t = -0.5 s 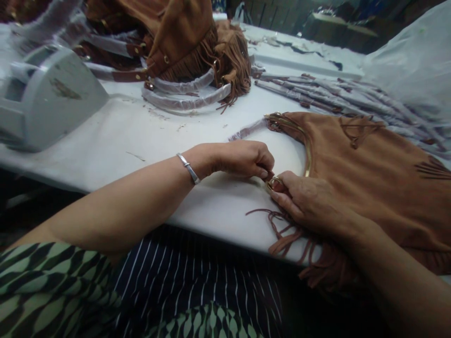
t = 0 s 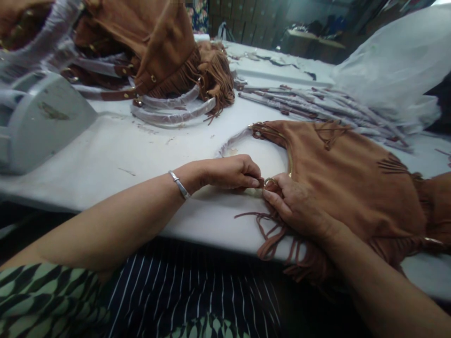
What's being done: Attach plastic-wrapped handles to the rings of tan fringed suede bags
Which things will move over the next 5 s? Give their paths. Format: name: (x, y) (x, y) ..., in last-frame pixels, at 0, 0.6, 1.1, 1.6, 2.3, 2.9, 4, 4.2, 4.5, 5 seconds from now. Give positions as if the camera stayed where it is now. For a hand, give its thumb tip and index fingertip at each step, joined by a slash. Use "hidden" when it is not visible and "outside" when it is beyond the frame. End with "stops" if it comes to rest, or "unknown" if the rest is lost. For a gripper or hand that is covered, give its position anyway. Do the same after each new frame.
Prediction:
tan fringed suede bag: (352, 192) (357, 193) (357, 190) (367, 195) (360, 193) (357, 193) (366, 197) (369, 195) (362, 193) (355, 196)
plastic-wrapped bag handle: (223, 151) (227, 147) (225, 142) (228, 146) (231, 143) (224, 140) (226, 146) (231, 149) (225, 144) (222, 140)
left hand: (259, 187)/(257, 193) (255, 183)/(258, 188) (261, 187)/(253, 191) (262, 186)/(257, 190) (275, 173)/(261, 180) (265, 180)/(254, 171) (271, 179)/(256, 171) (273, 177)/(260, 171) (265, 172)/(257, 166) (256, 169)/(254, 164)
right hand: (268, 191)/(271, 189) (276, 183)/(269, 193) (272, 181)/(270, 193) (274, 180)/(271, 193) (281, 163)/(276, 180) (277, 161)/(270, 176) (288, 161)/(279, 179) (291, 160)/(281, 175) (277, 165)/(275, 176) (265, 180)/(273, 170)

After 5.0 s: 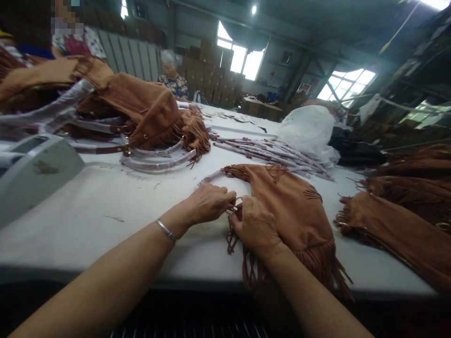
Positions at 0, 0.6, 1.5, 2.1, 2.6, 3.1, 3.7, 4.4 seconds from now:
tan fringed suede bag: (290, 216) (286, 213) (293, 216) (295, 218) (290, 215) (292, 215) (292, 219) (301, 225)
left hand: (229, 204)/(227, 200) (229, 208)/(229, 205) (238, 214)/(232, 206) (241, 213)/(234, 208) (236, 212)/(234, 204) (245, 211)/(236, 208) (241, 215)/(239, 212) (223, 207)/(227, 205)
right hand: (236, 212)/(241, 204) (236, 214)/(241, 217) (248, 205)/(246, 218) (248, 203)/(246, 216) (244, 203)/(246, 214) (253, 200)/(251, 213) (254, 202)/(251, 216) (250, 206)/(248, 216)

